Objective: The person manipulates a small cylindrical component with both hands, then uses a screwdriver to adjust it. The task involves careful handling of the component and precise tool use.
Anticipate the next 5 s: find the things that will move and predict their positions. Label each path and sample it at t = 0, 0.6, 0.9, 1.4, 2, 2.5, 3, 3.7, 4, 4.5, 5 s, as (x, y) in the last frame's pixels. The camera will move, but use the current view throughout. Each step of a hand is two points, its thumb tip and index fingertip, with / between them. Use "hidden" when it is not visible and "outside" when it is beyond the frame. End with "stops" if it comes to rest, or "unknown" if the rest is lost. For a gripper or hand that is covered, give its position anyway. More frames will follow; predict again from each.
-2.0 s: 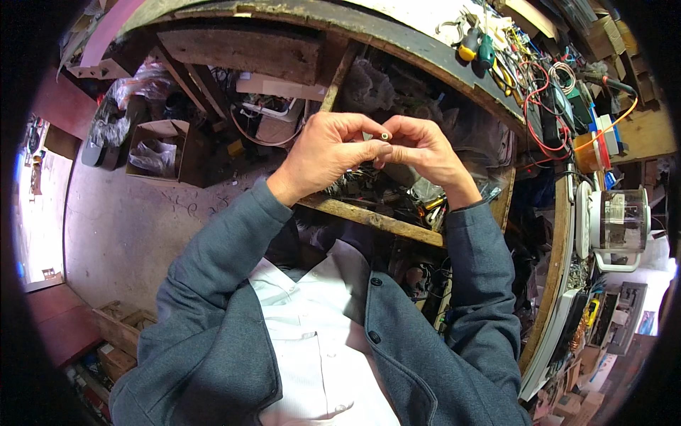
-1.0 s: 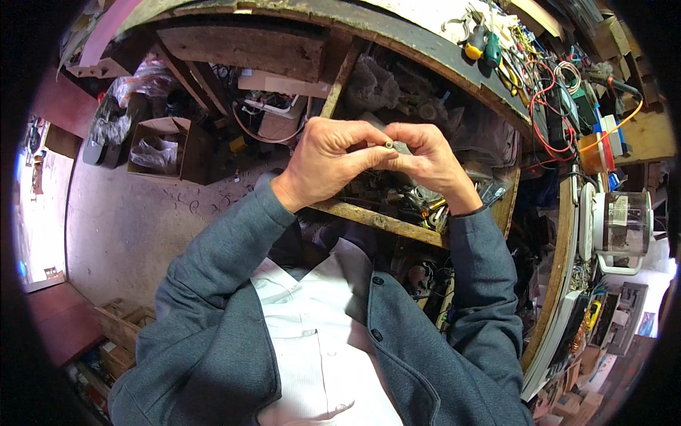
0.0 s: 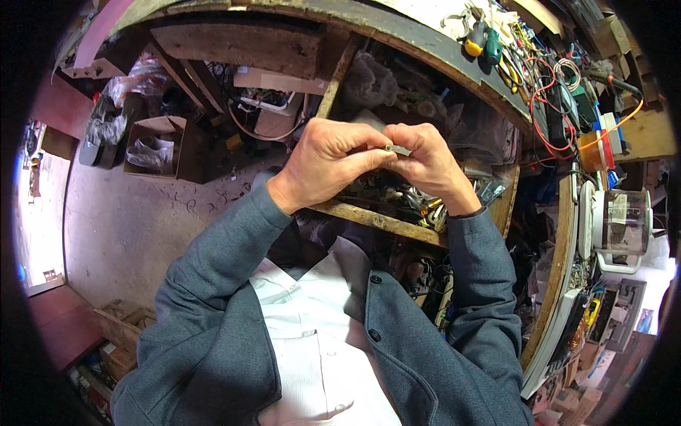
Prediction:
slim brass-colored cylindrical tube: (388, 147) (387, 140) (387, 140) (387, 140) (386, 139) (382, 142) (377, 146) (380, 146) (381, 147) (377, 147) (373, 147)
left hand: (387, 158)/(389, 150) (384, 151)/(387, 140) (385, 144)/(387, 142) (386, 135)/(388, 139) (383, 131)/(381, 142) (387, 141)/(370, 154) (386, 128)/(376, 150) (389, 128)/(375, 152) (389, 130)/(373, 152) (388, 131)/(377, 152) (381, 121)/(378, 148)
right hand: (373, 162)/(378, 149) (375, 154)/(384, 143) (374, 153)/(383, 142) (375, 155)/(383, 141) (375, 157)/(376, 147) (370, 157)/(380, 148) (369, 159)/(367, 142) (366, 163)/(361, 145) (366, 164)/(361, 146) (365, 166)/(365, 152) (364, 167)/(365, 157)

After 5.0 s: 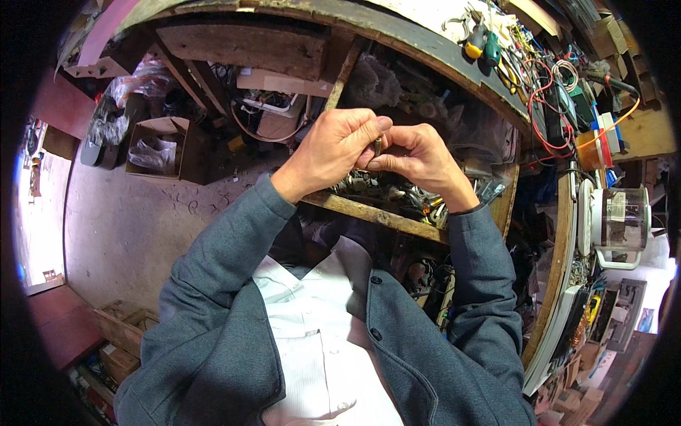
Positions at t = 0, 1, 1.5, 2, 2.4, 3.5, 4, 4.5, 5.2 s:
slim brass-colored cylindrical tube: (378, 146) (379, 146) (378, 156) (370, 172) (364, 178) (397, 136) (398, 139) (381, 129) (371, 130)
left hand: (385, 120)/(382, 146) (383, 128)/(383, 129) (388, 130)/(388, 138) (398, 147)/(387, 161) (398, 151)/(382, 156) (391, 154)/(391, 151) (392, 161)/(395, 157) (387, 136)/(382, 134) (387, 134)/(383, 132)
right hand: (369, 165)/(370, 156) (374, 152)/(371, 145) (388, 141)/(379, 151) (402, 133)/(395, 134) (399, 132)/(398, 135) (392, 142)/(398, 141) (398, 143)/(392, 138) (419, 121)/(414, 121) (399, 138)/(398, 133)

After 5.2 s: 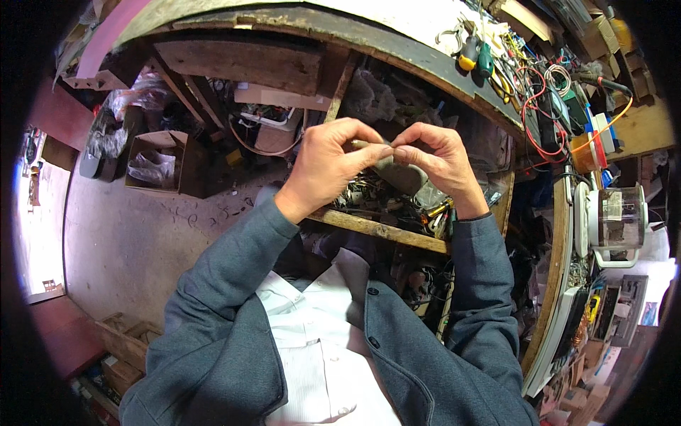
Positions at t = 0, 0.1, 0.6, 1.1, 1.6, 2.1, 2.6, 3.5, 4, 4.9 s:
slim brass-colored cylindrical tube: (368, 145) (373, 142) (382, 147) (382, 153) (379, 151) (376, 149) (378, 148) (380, 151) (381, 153) (378, 141)
left hand: (384, 149)/(380, 147) (379, 144)/(379, 138) (383, 158)/(393, 145) (385, 164)/(391, 154) (383, 161)/(385, 153) (381, 159)/(382, 152) (383, 157)/(384, 150) (383, 148)/(385, 147) (378, 141)/(386, 144) (379, 152)/(382, 143)
right hand: (395, 152)/(394, 147) (397, 151)/(392, 148) (376, 166)/(361, 143) (374, 172)/(381, 161) (373, 171)/(374, 164) (371, 167)/(374, 163) (373, 169)/(376, 161) (373, 166)/(381, 155) (373, 164)/(380, 154) (377, 157)/(374, 153)

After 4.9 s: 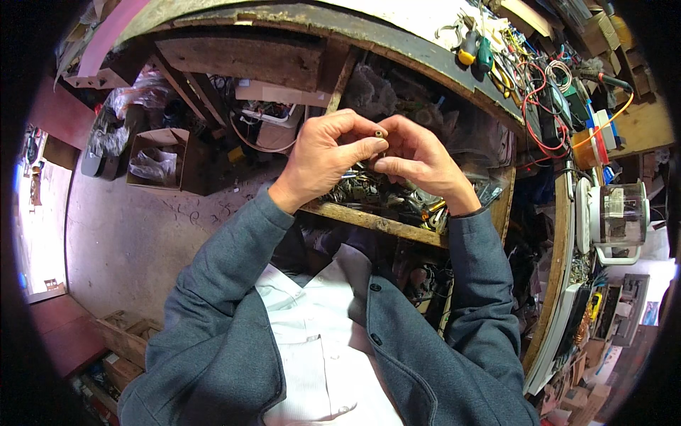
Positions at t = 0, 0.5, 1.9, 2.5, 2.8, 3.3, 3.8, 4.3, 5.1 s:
slim brass-colored cylindrical tube: (379, 135) (380, 135) (391, 129) (391, 131) (392, 131) (390, 132) (390, 132) (390, 134) (382, 141)
left hand: (380, 146)/(382, 136) (380, 146)/(383, 139) (363, 118)/(365, 86) (366, 125)/(375, 113) (373, 129)/(378, 123) (375, 132)/(376, 128) (374, 132)/(376, 129) (375, 135)/(377, 129) (377, 143)/(378, 135)
right hand: (378, 151)/(375, 147) (375, 159)/(380, 153) (393, 135)/(394, 132) (393, 136)/(398, 131) (396, 136)/(401, 130) (393, 138)/(398, 132) (393, 139)/(398, 131) (396, 141)/(400, 131) (388, 156)/(395, 143)

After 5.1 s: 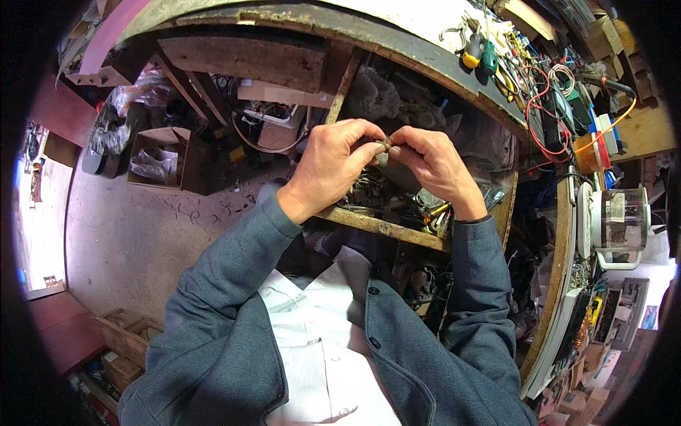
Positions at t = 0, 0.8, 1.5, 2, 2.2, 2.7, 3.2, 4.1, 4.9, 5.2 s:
left hand: (379, 145)/(380, 137) (380, 145)/(383, 140) (369, 122)/(375, 126) (370, 123)/(374, 127) (371, 123)/(375, 127) (376, 133)/(380, 134) (379, 142)/(382, 138) (379, 141)/(382, 136) (370, 126)/(380, 121) (371, 127)/(382, 122)
right hand: (390, 159)/(397, 145) (393, 151)/(397, 143) (395, 145)/(399, 141) (392, 146)/(397, 141) (392, 146)/(397, 141) (392, 150)/(402, 142) (389, 147)/(396, 136) (390, 145)/(392, 137) (403, 128)/(397, 142) (402, 130)/(395, 142)

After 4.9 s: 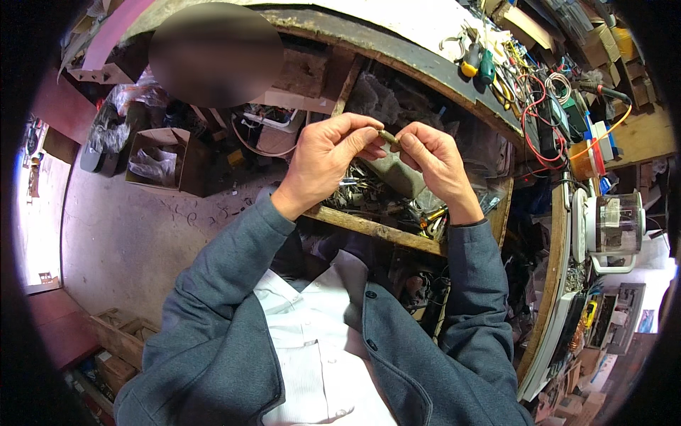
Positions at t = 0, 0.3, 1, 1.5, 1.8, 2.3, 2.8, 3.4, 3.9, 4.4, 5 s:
slim brass-colored cylindrical tube: (390, 138) (390, 140) (388, 149) (386, 145) (396, 132) (397, 144) (403, 149) (394, 136) (397, 142) (395, 143) (388, 144)
left hand: (371, 132)/(380, 127) (372, 133)/(382, 128) (381, 148)/(382, 147) (382, 151)/(383, 138) (394, 154)/(399, 130) (395, 170)/(401, 183) (390, 180)/(400, 175) (392, 159)/(401, 161) (390, 154)/(397, 165) (389, 154)/(393, 159) (385, 143)/(398, 152)
right hand: (403, 134)/(396, 148) (401, 136)/(394, 148) (391, 154)/(393, 156) (398, 146)/(392, 159) (403, 134)/(393, 134) (407, 133)/(382, 123) (407, 144)/(382, 154) (418, 122)/(389, 114) (415, 120)/(408, 122) (414, 122)/(409, 124) (406, 128)/(389, 110)

